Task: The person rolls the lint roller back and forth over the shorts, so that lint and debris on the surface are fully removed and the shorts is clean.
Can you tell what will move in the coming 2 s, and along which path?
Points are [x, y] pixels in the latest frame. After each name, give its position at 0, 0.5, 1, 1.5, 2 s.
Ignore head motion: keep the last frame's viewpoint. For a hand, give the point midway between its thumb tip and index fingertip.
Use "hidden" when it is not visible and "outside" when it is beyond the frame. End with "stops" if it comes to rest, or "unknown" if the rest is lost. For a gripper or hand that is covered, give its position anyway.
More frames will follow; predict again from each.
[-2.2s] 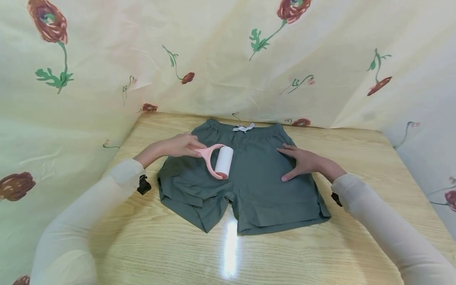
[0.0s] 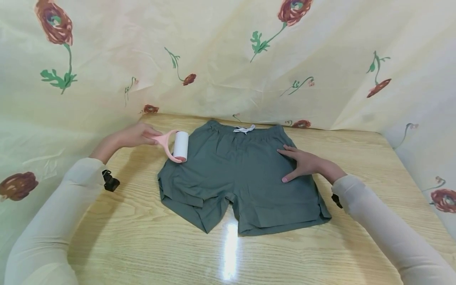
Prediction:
pink lint roller with white roll: [175, 146] [172, 133] [169, 124] [168, 122] [172, 124]
left hand: [167, 139] [162, 131] [163, 126] stops

